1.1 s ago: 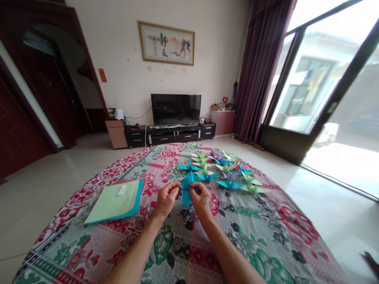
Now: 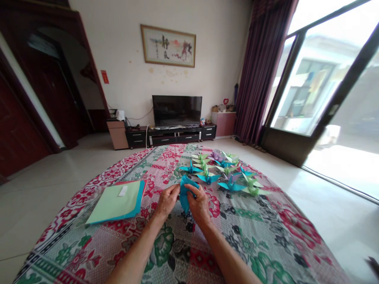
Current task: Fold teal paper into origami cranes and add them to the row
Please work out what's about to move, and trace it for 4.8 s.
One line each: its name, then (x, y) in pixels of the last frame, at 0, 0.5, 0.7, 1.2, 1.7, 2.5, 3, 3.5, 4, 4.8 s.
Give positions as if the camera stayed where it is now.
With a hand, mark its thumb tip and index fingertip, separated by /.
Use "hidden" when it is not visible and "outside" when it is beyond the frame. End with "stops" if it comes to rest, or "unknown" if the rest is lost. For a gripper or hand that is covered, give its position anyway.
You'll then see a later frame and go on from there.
folded teal origami paper: (185, 192) (182, 196) (181, 196) (182, 195) (181, 196) (178, 202) (178, 204) (179, 200) (182, 197) (183, 194)
left hand: (180, 186)/(184, 189) (176, 184)/(178, 189) (174, 185)/(176, 184) (175, 183)/(177, 187) (176, 185)/(179, 185) (174, 189)/(177, 188) (174, 192)/(178, 189) (177, 198)/(183, 192) (180, 192)/(183, 192) (179, 192)/(181, 190)
right hand: (190, 192)/(184, 186) (187, 195)/(179, 190) (185, 196)/(178, 191) (187, 196)/(181, 189) (187, 197)/(179, 188) (185, 199)/(178, 192) (185, 204)/(178, 192) (187, 200)/(182, 185) (189, 196)/(185, 181) (188, 194)/(182, 190)

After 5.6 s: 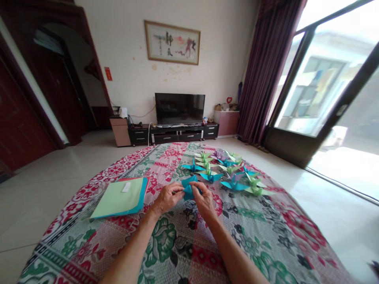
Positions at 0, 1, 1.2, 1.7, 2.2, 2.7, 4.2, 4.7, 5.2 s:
folded teal origami paper: (188, 188) (188, 190) (187, 192) (186, 193) (187, 192) (186, 194) (180, 198) (182, 198) (181, 203)
left hand: (185, 193)/(188, 194) (184, 190)/(185, 185) (184, 188)/(184, 185) (183, 189)/(184, 189) (184, 191)/(184, 191) (184, 188)/(184, 189) (180, 184)/(180, 191) (182, 191)/(186, 185) (181, 188)/(181, 192)
right hand: (194, 186)/(190, 185) (190, 189)/(190, 185) (188, 192)/(190, 180) (187, 195)/(187, 182) (188, 194)/(188, 181) (187, 195)/(186, 183) (184, 197)/(184, 184) (183, 196)/(185, 182) (181, 200)/(181, 184)

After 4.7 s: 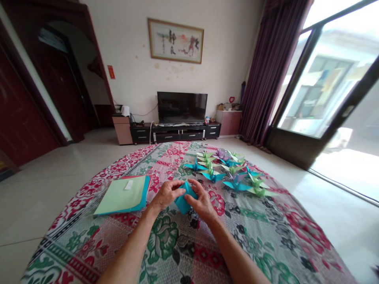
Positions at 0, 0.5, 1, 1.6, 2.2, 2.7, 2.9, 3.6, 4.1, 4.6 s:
folded teal origami paper: (185, 196) (183, 202) (190, 189) (192, 191) (189, 182) (188, 184) stops
left hand: (185, 190)/(188, 184) (183, 187)/(184, 191) (186, 188)/(185, 195) (187, 188)/(185, 180) (188, 190)/(191, 186) (188, 187)/(189, 187) (188, 186)/(187, 186) (188, 187)/(187, 187) (187, 187)/(186, 185) (186, 188)/(185, 184)
right hand: (186, 195)/(188, 181) (184, 199)/(184, 183) (195, 185)/(197, 177) (198, 184)/(194, 184) (201, 181)/(196, 179) (197, 185)/(197, 180) (197, 186)/(195, 178) (194, 189)/(197, 175) (192, 190)/(192, 177) (197, 189)/(194, 186)

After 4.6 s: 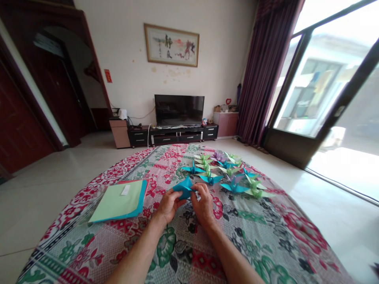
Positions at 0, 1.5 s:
right hand: (195, 193)/(191, 189) (191, 198)/(186, 196)

